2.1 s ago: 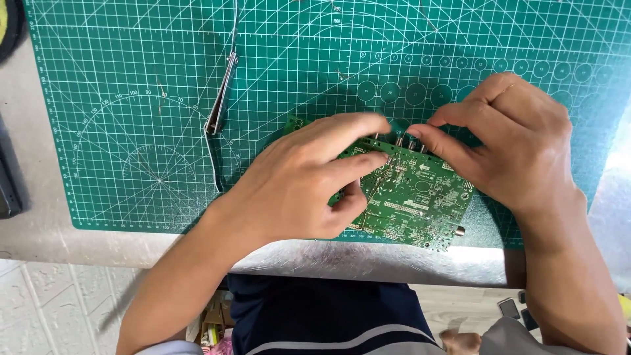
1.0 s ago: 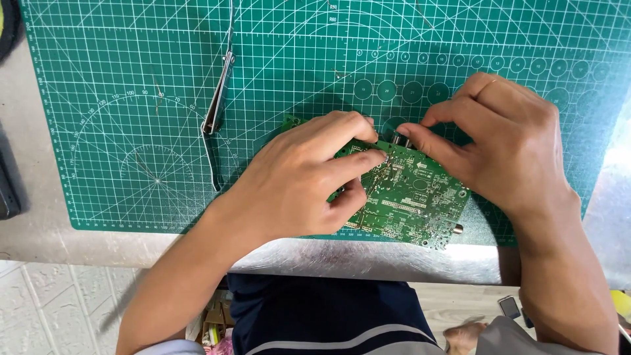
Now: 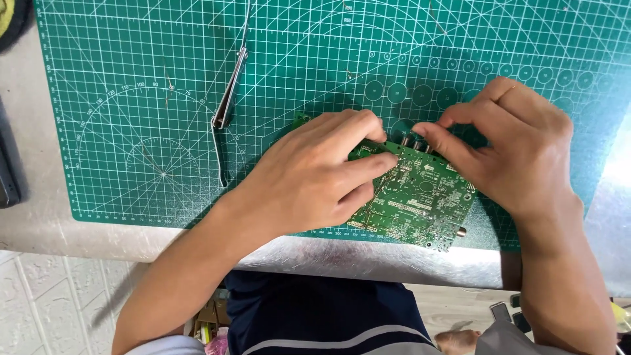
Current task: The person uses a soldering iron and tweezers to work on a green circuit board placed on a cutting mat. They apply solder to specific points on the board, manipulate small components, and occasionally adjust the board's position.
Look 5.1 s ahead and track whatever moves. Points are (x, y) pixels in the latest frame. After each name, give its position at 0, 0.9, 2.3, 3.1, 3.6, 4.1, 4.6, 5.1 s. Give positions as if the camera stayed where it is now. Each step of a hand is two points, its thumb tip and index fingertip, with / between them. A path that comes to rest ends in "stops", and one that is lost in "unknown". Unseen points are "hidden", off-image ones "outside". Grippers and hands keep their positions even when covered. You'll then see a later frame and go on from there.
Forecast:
left hand: (373, 169)/(384, 164) (377, 169)/(408, 160) (396, 163)/(408, 157) (383, 177)/(392, 151) (379, 175)/(382, 158) (381, 174)/(385, 155) (379, 173)/(387, 155) (381, 176)/(396, 159)
right hand: (418, 128)/(444, 122) (435, 127)/(464, 121) (436, 133)/(438, 140) (421, 162)/(418, 156) (424, 167)/(419, 164) (430, 171)/(419, 162) (425, 167)/(432, 156) (431, 159)/(435, 151)

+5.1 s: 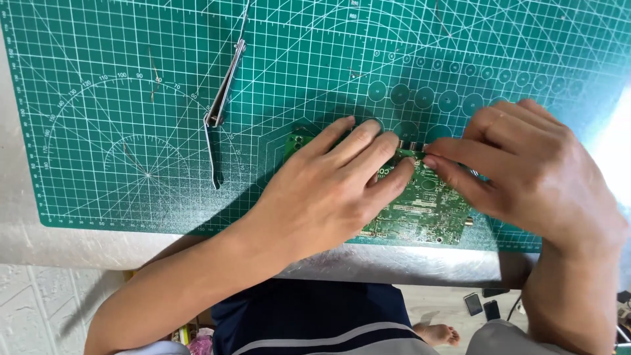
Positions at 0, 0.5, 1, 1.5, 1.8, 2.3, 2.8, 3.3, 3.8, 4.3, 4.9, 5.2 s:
green circuit board: (377, 187) (386, 189) (387, 187) (390, 186) (391, 187) (391, 187) (389, 187) (391, 187) stops
left hand: (385, 178)/(402, 162) (397, 175)/(409, 169) (400, 171)/(413, 168) (406, 171)/(416, 166) (410, 173)/(417, 166) (412, 178)/(420, 168) (401, 177)/(421, 169) (405, 180)/(421, 170) (410, 181)/(424, 171) (408, 177)/(427, 172) (402, 182)/(428, 175) (400, 178)/(422, 177)
right hand: (433, 162)/(437, 154) (440, 141)/(436, 148) (436, 148)/(436, 139) (429, 150)/(442, 148) (426, 150)/(437, 145) (424, 153)/(438, 146) (426, 136)/(461, 151) (428, 135)/(462, 149) (432, 132)/(464, 150) (428, 135)/(467, 149) (423, 139)/(461, 152) (428, 135)/(464, 151)

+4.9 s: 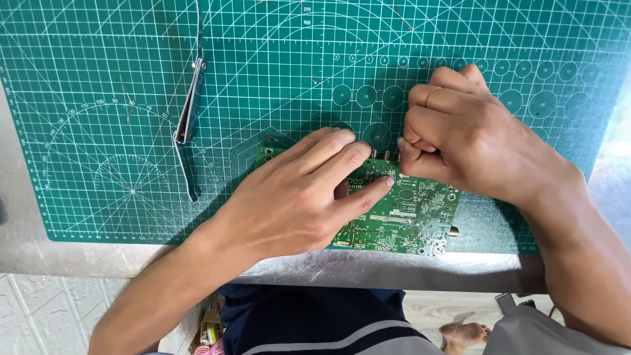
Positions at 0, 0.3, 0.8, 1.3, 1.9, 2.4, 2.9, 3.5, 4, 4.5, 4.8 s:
green circuit board: (357, 196) (355, 197) (353, 201) (313, 170) (310, 168) (309, 164) (307, 166) (311, 173) (310, 179) (308, 175) (327, 177)
left hand: (363, 186)/(386, 179) (360, 183)/(381, 181) (371, 281)/(378, 188) (326, 242)/(344, 196) (340, 234)/(372, 196) (337, 230)/(371, 195) (335, 234)/(367, 189) (341, 245)/(361, 167) (345, 249)/(355, 165) (362, 229)/(345, 143) (353, 216)/(328, 133)
right hand: (389, 140)/(430, 151) (396, 136)/(431, 150) (381, 146)/(406, 142) (377, 137)/(405, 139) (369, 150)/(401, 133) (367, 137)/(391, 126) (364, 120)/(378, 113) (347, 132)/(350, 112) outside (356, 213)/(366, 173) (372, 192)/(382, 151)

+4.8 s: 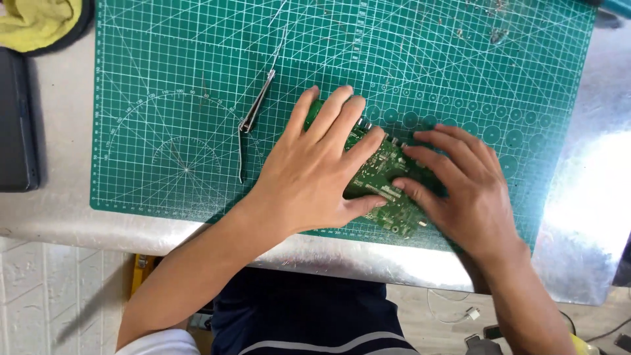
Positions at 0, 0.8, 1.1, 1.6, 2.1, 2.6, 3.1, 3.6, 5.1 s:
green circuit board: (365, 168) (357, 157) (355, 156) (359, 156) (359, 157) (366, 158) (359, 161) (358, 162) (354, 163)
left hand: (382, 200)/(375, 132) (379, 188)/(368, 121) (377, 182)/(377, 132) (380, 186)/(379, 134) (384, 177)/(379, 132) (358, 132)/(373, 111) (364, 113)/(351, 116) (358, 108)/(341, 112) (350, 107)/(338, 112)
right hand: (397, 183)/(408, 152) (394, 167)/(395, 145) (393, 166)/(398, 144) (396, 168)/(396, 142) (398, 167)/(400, 143) (391, 168)/(398, 140) (389, 171)/(391, 137) stops

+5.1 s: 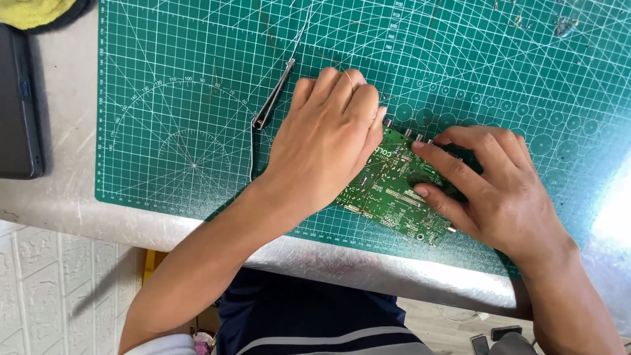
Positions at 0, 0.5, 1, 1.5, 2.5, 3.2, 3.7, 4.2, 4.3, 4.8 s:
green circuit board: (378, 175) (376, 177) (378, 175) (375, 178) (370, 180) (371, 174) (371, 171) (368, 175) (368, 174) (362, 179)
left hand: (378, 110)/(363, 116) (372, 111)/(360, 115) (361, 121)/(353, 131) (370, 114)/(361, 119) (356, 132)/(341, 155) (367, 147)/(350, 157) (256, 124)/(283, 77) (354, 140)/(354, 140) (358, 141)/(357, 137) (356, 152)/(346, 143)
right hand: (418, 187)/(421, 149) (418, 187)/(416, 153) (420, 187)/(417, 150) (414, 182)/(412, 144) (385, 163)/(385, 133) (389, 166)/(384, 126) (390, 162)/(385, 125) (412, 149)/(377, 122) (422, 147)/(377, 125) (416, 177)/(411, 147)

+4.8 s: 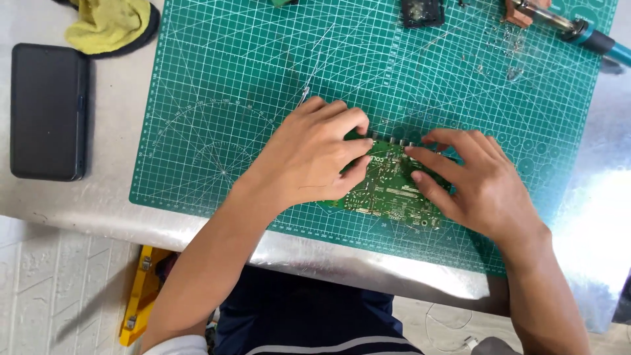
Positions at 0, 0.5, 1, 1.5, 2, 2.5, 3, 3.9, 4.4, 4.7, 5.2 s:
folding metal scalpel: (304, 95) (304, 95) (304, 95) (304, 95) (304, 95) (308, 71) (401, 179) (366, 142) (365, 142) (364, 145) (355, 155)
left hand: (369, 156)/(360, 149) (382, 148)/(379, 141) (384, 162)/(394, 143) (387, 182)/(393, 144) (328, 83)/(298, 75) (301, 73)/(294, 76) (393, 199)/(405, 173) (361, 152)/(371, 136) (353, 151)/(368, 132) (346, 151)/(369, 137) (342, 161)/(356, 149)
right hand: (416, 176)/(411, 153) (412, 172)/(410, 152) (412, 172)/(411, 151) (406, 183)/(406, 163) (409, 181)/(410, 166) (406, 183)/(407, 169) (407, 188)/(407, 166) (402, 183)/(406, 164) (403, 183)/(406, 164) (460, 166)/(458, 146) outside/(616, 39)

